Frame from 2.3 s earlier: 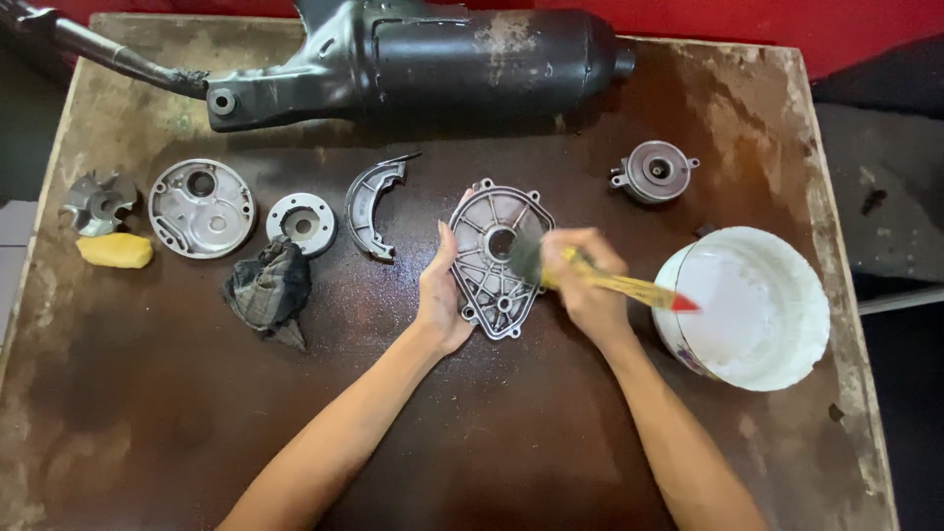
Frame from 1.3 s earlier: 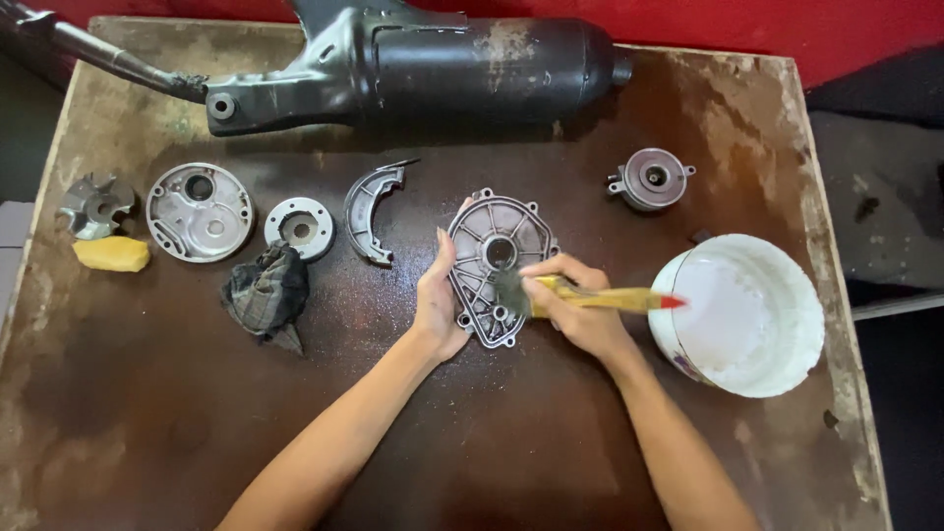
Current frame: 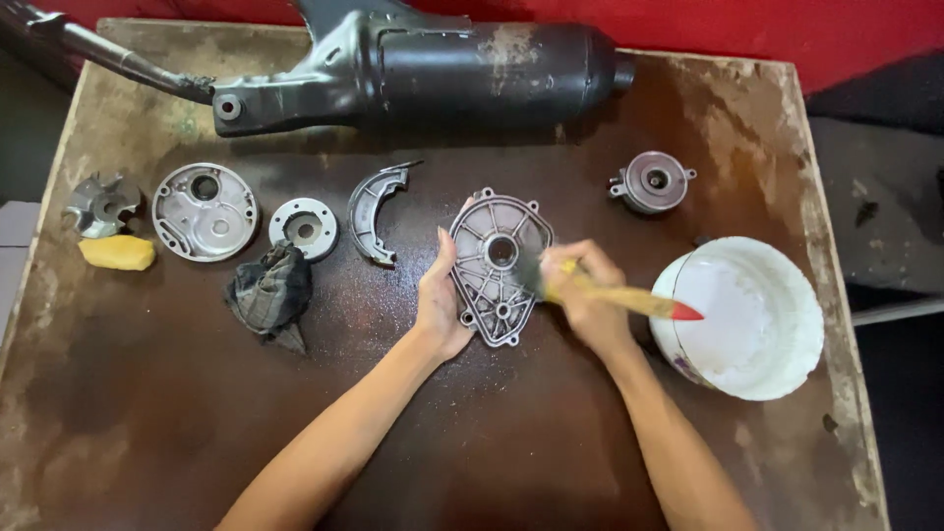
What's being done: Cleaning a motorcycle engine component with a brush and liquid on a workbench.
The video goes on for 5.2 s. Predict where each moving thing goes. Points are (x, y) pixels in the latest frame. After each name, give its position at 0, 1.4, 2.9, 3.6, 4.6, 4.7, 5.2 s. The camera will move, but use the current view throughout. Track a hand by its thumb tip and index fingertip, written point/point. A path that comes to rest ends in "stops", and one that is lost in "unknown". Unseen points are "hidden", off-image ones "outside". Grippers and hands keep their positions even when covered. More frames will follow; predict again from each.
yellow paintbrush with red tip: (608, 292) (596, 299) (610, 287) (606, 295) (622, 275) (605, 293) (616, 282)
right hand: (566, 255)/(563, 254) (559, 254)/(561, 255) (542, 278)/(540, 279) (563, 257)/(564, 260) (568, 253)/(565, 250) (562, 257)/(564, 258) (571, 247)/(568, 246)

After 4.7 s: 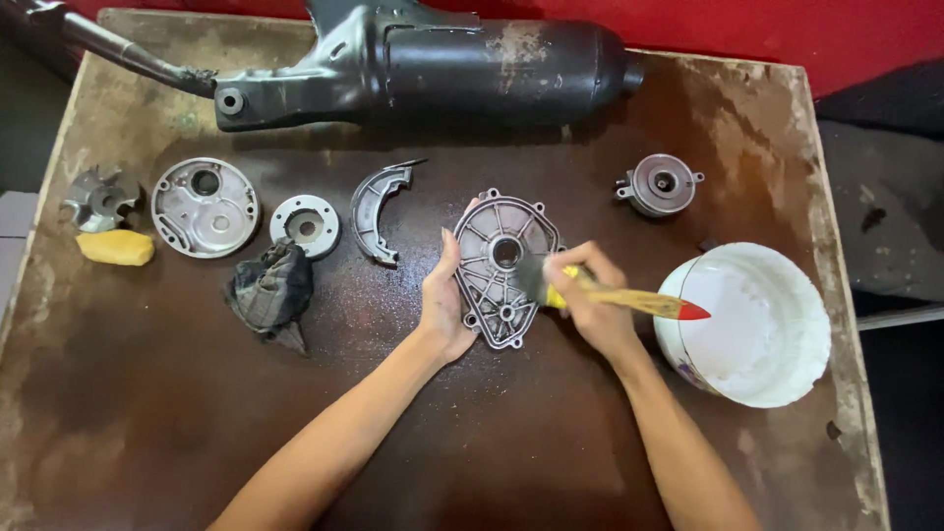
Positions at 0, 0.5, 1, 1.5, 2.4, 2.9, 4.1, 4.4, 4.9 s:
silver engine cover: (503, 267) (505, 266) (507, 266) (510, 268) (517, 271) (525, 284) (500, 291) (492, 285) (499, 283)
yellow paintbrush with red tip: (609, 295) (621, 283) (621, 283) (603, 288) (667, 271) (633, 326) (602, 281) (579, 285) (542, 371)
left hand: (442, 228)/(487, 207) (446, 230)/(494, 219) (447, 228)/(495, 218) (448, 229)/(498, 213) (473, 237)/(468, 207) (480, 246)/(511, 210) (471, 246)/(538, 252) (466, 242)/(529, 238) (449, 248)/(533, 238)
right hand: (567, 257)/(569, 258) (576, 248)/(573, 247) (561, 261)/(553, 260) (540, 292)/(531, 279) (572, 255)/(566, 238) (593, 279)/(571, 277) (514, 264)/(516, 235) (498, 279)/(494, 265) (483, 346)/(477, 335)

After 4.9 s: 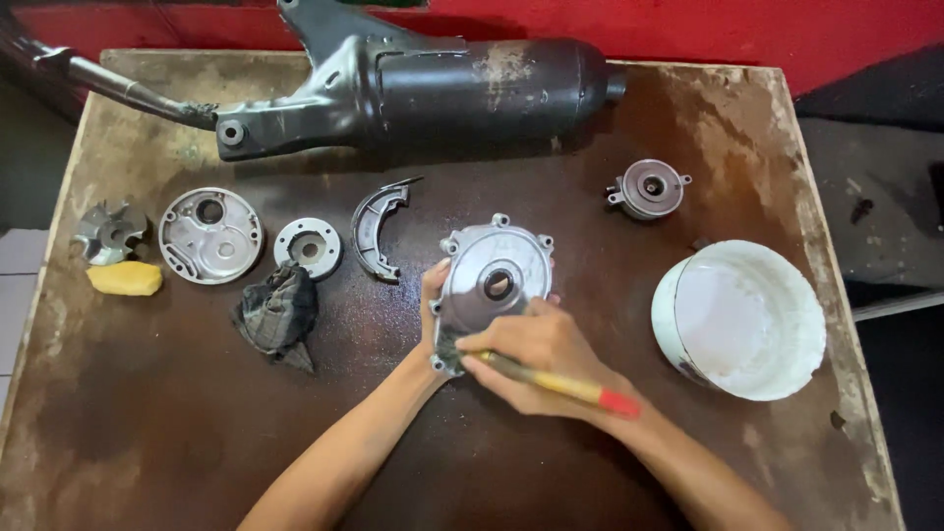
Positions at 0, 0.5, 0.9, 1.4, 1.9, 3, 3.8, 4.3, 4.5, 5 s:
yellow paintbrush with red tip: (535, 376) (567, 340) (577, 334) (563, 357) (561, 318) (603, 285) (562, 359) (583, 298) (559, 301) (544, 351)
left hand: (441, 260)/(523, 247) (445, 254)/(510, 241) (436, 253)/(512, 236) (432, 247)/(515, 232) (436, 251)/(503, 238) (440, 247)/(509, 236) (437, 251)/(514, 240) (443, 261)/(509, 252) (464, 258)/(507, 262) (449, 242)/(521, 244)
right hand: (476, 354)/(471, 344) (525, 279)/(527, 270) (513, 311)/(511, 300) (519, 300)/(520, 298) (492, 300)/(492, 293) (525, 280)/(521, 264) (502, 340)/(498, 322) (519, 271)/(522, 249) (485, 291)/(486, 268) (482, 333)/(474, 314)

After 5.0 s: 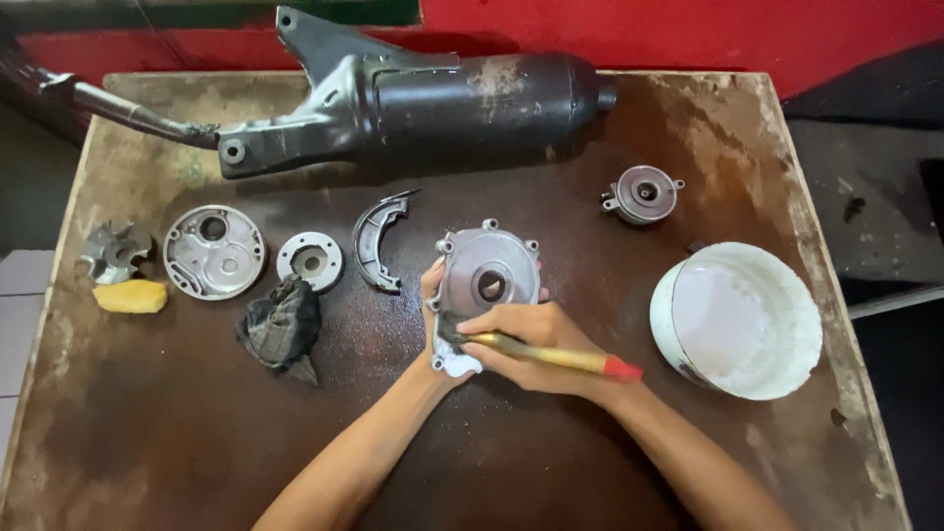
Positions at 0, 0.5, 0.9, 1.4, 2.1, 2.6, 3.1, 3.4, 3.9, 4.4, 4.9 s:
yellow paintbrush with red tip: (537, 353) (555, 375) (809, 309) (728, 306) (537, 342) (567, 290) (590, 309) (592, 305) (573, 325) (557, 334) (557, 331)
left hand: (441, 248)/(513, 248) (443, 257)/(508, 250) (456, 247)/(524, 245) (463, 257)/(523, 253) (447, 259)/(502, 256) (441, 265)/(498, 260) (465, 261)/(488, 253) (444, 249)/(473, 245) (425, 261)/(482, 250) (426, 256)/(478, 247) (421, 253)/(483, 247)
right hand: (476, 337)/(467, 319) (511, 329)/(512, 305) (743, 272)/(754, 260) (677, 304)/(675, 300) (481, 314)/(481, 287) (496, 279)/(496, 262) (519, 289)/(516, 279) (525, 284)/(523, 279) (511, 299)/(507, 292) (509, 310)/(504, 302) (506, 305)/(500, 296)

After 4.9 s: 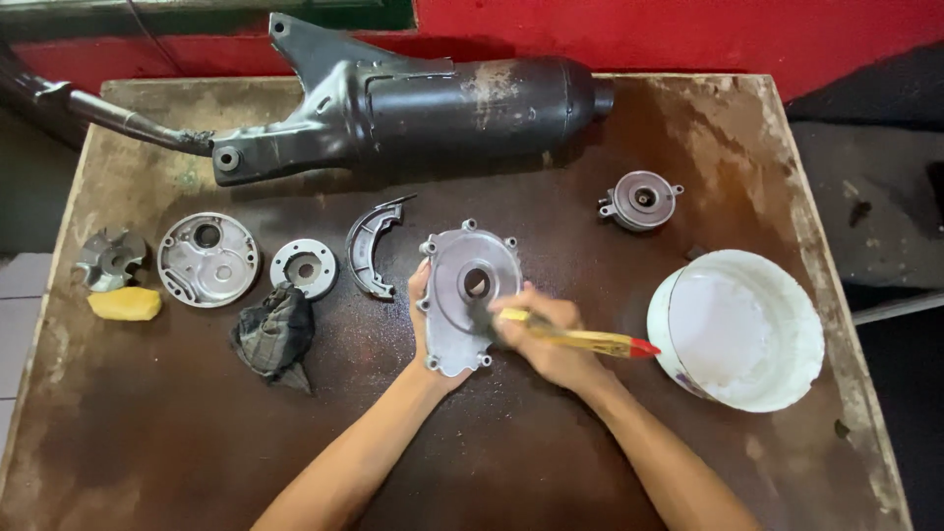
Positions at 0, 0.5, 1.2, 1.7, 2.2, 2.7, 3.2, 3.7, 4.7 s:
yellow paintbrush with red tip: (562, 335) (580, 318) (563, 331) (558, 344) (566, 337) (575, 321) (578, 327) (568, 329) (579, 317)
right hand: (511, 309)/(504, 300) (522, 294)/(518, 283) (505, 318)/(494, 301) (504, 325)/(493, 310) (508, 312)/(498, 298) (513, 297)/(504, 285) (511, 307)/(499, 293) (509, 313)/(494, 302) (528, 293)/(508, 286)

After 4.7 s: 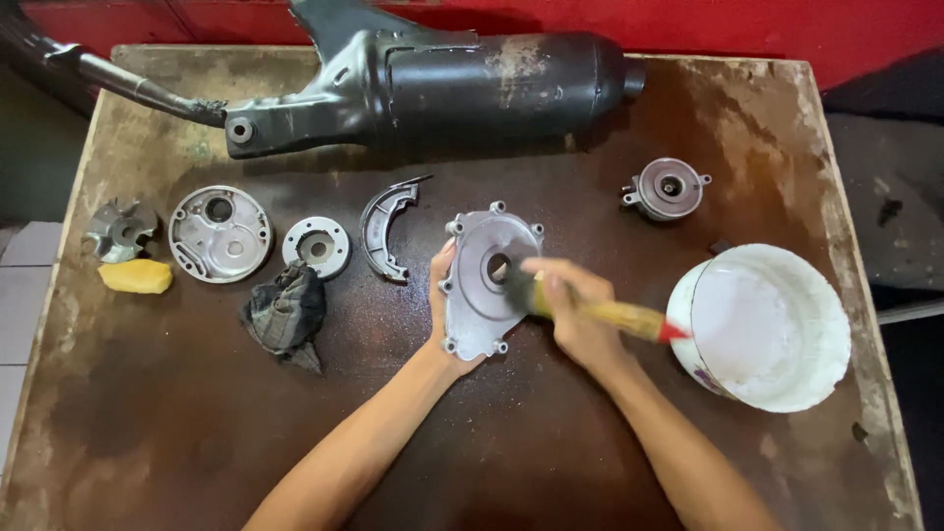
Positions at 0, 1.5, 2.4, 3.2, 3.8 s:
silver engine cover: (488, 282) (496, 280) (495, 285) (496, 278) (546, 249)
yellow paintbrush with red tip: (594, 310) (600, 277) (568, 307) (590, 291) (601, 273)
left hand: (451, 241)/(505, 233) (451, 243)/(510, 242) (464, 246)/(525, 245) (455, 238)/(522, 239) (528, 231)/(514, 227)
right hand: (543, 283)/(522, 276) (567, 265)/(572, 263) (548, 282)/(550, 270) (564, 266)/(561, 258) (579, 247)/(581, 238)

